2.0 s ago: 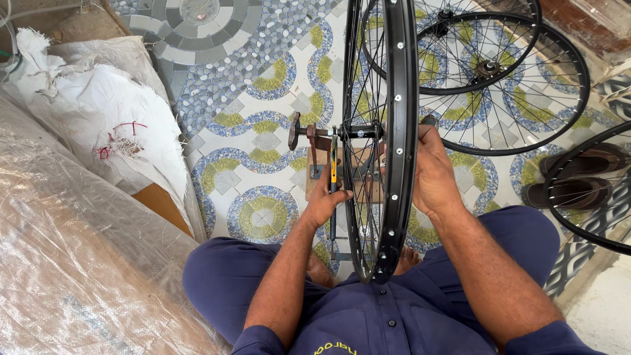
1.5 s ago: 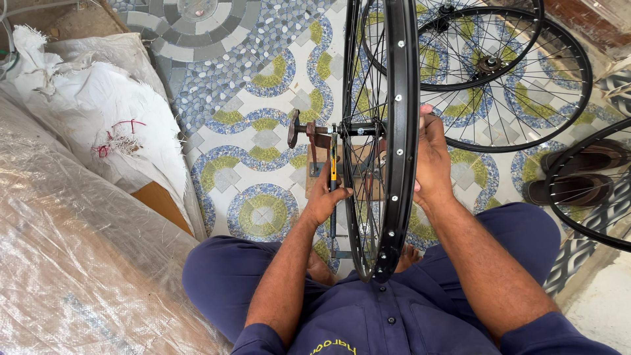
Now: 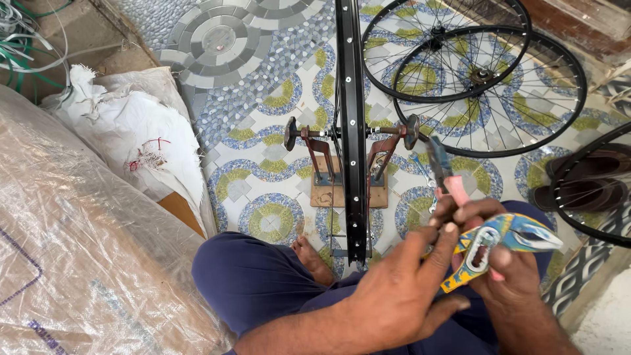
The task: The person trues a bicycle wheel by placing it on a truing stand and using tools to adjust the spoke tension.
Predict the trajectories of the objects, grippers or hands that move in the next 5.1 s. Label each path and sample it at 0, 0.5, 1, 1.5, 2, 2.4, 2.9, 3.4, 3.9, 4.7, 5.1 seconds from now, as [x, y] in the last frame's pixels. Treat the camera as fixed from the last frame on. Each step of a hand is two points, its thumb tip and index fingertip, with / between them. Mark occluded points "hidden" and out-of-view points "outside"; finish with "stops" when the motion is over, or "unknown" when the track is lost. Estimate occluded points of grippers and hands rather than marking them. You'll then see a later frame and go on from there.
black spoked bicycle wheel: [352, 131] [352, 131] [357, 139] [359, 137] [365, 138] [361, 132] [370, 133] stops
yellow and blue slip-joint pliers: [490, 247] [604, 268] hidden hidden hidden hidden hidden hidden hidden hidden hidden
pink-handled pliers: [454, 187] [497, 219] [518, 234] hidden hidden hidden hidden hidden hidden hidden hidden
left hand: [463, 305]/[446, 230] [378, 279]/[348, 229] [384, 287]/[370, 258] [384, 289]/[373, 254] [385, 286]/[371, 246] [372, 183]/[341, 130] [326, 247]/[338, 243] [345, 212]/[351, 211] [209, 175]/[285, 162] [312, 130]/[330, 110] [339, 75]/[343, 56]
right hand: [495, 241]/[466, 222] [582, 246]/[578, 238] [512, 243]/[516, 238] [499, 243]/[506, 242] [438, 137]/[444, 127] [379, 137]/[380, 131] [381, 136]/[384, 137] [383, 141]/[386, 137] stops

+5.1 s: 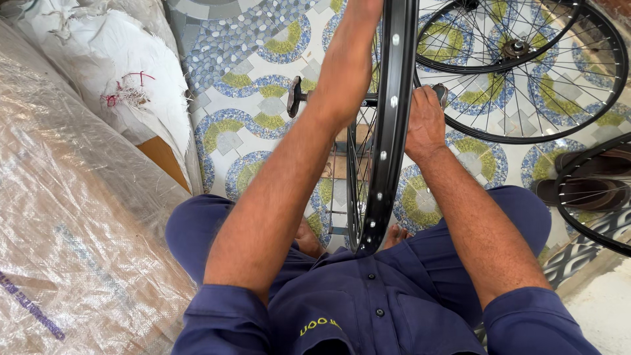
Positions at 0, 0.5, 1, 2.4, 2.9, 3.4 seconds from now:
black spoked bicycle wheel: [383, 101] [392, 117] [392, 117] [392, 117] [392, 117] [401, 115]
left hand: [369, 20]/outside [314, 211]/[319, 210] [352, 245]/[349, 223] [315, 144]/[300, 122] [330, 69]/[321, 65] [381, 71]/[381, 76]
right hand: [395, 113]/[397, 106] [396, 110]/[397, 94] [404, 110]/[399, 95] [424, 101]/[429, 89] [425, 83]/[441, 85] [415, 92]/[407, 83]

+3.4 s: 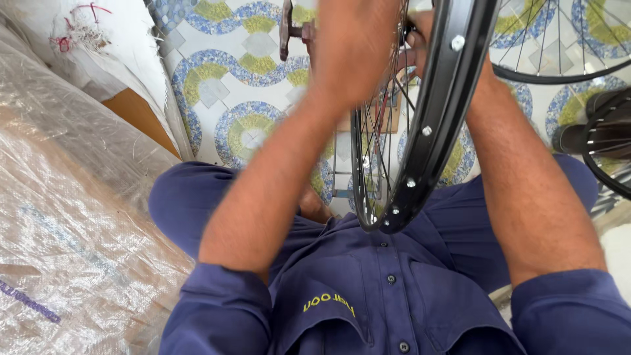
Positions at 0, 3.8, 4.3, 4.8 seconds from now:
left hand: outside/[393, 8] [313, 13]/[299, 16] [316, 14]/[300, 15] [366, 10]/[369, 4]
right hand: [433, 27]/[423, 15] [424, 47]/[420, 43] [437, 33]/[432, 28] [422, 29]/[415, 25]

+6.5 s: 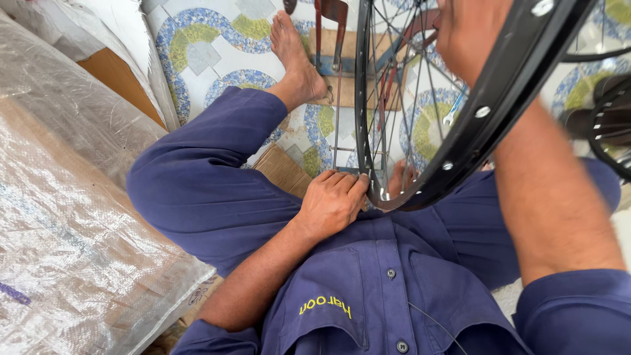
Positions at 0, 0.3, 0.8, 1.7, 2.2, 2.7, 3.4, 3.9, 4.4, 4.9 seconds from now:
black spoked bicycle wheel: [444, 44] [442, 26] [446, 25] [449, 34] [450, 36] [455, 37] [433, 15] [433, 10] [432, 21] [422, 30]
round silver spoke wrench: hidden hidden hidden [390, 149] [384, 157] [376, 159] [375, 167] [374, 160] [381, 167] [360, 131]
left hand: [365, 193]/[365, 173] [367, 138]/[356, 107] [373, 136]/[367, 100] [373, 127]/[374, 125] [375, 128]/[374, 127] [376, 130]/[377, 128] [377, 166]/[377, 157] [384, 173]/[379, 149] [386, 169]/[380, 147] [369, 145]/[372, 132]
right hand: [446, 26]/[452, 6] [416, 124]/[419, 111] [402, 160]/[402, 152] [390, 149]/[385, 137] [384, 154]/[382, 147] [377, 164]/[376, 155] [384, 195]/[386, 186] [385, 197]/[387, 190] [387, 195]/[387, 188] [384, 195]/[391, 182]

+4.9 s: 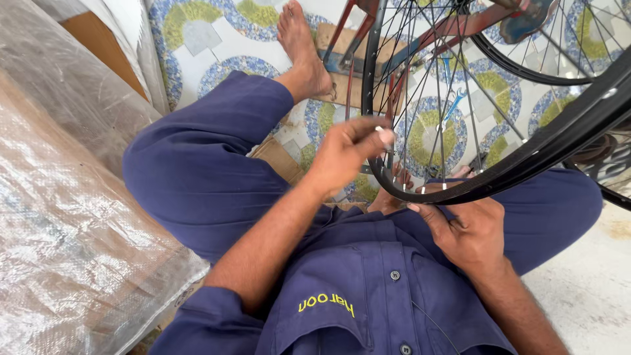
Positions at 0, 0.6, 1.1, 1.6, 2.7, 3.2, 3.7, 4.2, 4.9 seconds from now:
black spoked bicycle wheel: [463, 44] [469, 44] [469, 36] [475, 35] [472, 48] [473, 36] [500, 20] [509, 0] [519, 35]
round silver spoke wrench: [385, 137] [386, 165] [406, 181] [389, 165] [385, 162] [389, 159] [385, 167] [375, 171] [370, 159]
left hand: [395, 152]/[395, 139] [386, 174]/[396, 158] [403, 185]/[412, 168] [402, 171]/[392, 151] [389, 174]/[382, 154] [402, 170]/[393, 154] [397, 168]/[380, 147] [391, 178]/[376, 167] [376, 174]/[370, 154]
right hand: [412, 203]/[423, 191] [411, 211]/[423, 193] [424, 211]/[435, 193] [407, 206]/[412, 191] [422, 215]/[437, 196] [400, 206]/[408, 194] [397, 200]/[402, 187] [390, 210]/[396, 193] [391, 172]/[388, 159]

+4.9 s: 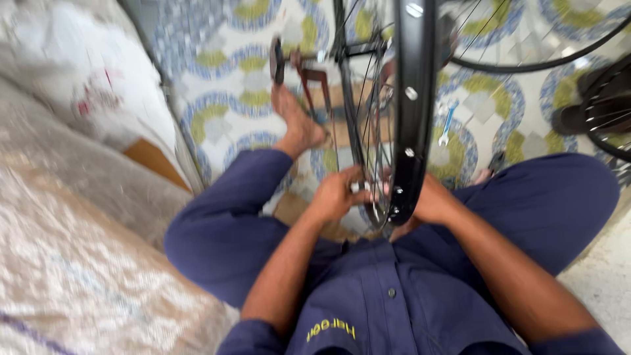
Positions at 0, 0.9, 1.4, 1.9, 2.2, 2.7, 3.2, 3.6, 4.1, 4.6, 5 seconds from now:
black spoked bicycle wheel: [385, 64] [385, 64] [368, 108] [375, 104] [379, 103] [374, 93] [370, 78] [368, 82] [390, 82] [385, 86] [380, 88]
round silver spoke wrench: [367, 186] [403, 153] [397, 177] [389, 193] [382, 195] [398, 200] [385, 192] [377, 206] [384, 200] [384, 186] [383, 185]
left hand: [375, 199]/[367, 182] [365, 230]/[362, 208] [376, 239]/[371, 214] [376, 179]/[372, 174] [378, 177]/[374, 169] [392, 185]/[378, 175] [399, 195]/[381, 186] [374, 212]/[393, 196] [373, 163]/[370, 152] [376, 170]/[377, 161] [378, 189]/[388, 173]
right hand: [389, 194]/[385, 182] [400, 158]/[404, 142] [397, 186]/[394, 167] [395, 202]/[390, 179] [395, 198]/[390, 179] [391, 210]/[396, 203] [389, 219]/[398, 215] [398, 227]/[402, 217] [392, 203]/[384, 183] [386, 198]/[387, 176] [389, 199]/[384, 186]

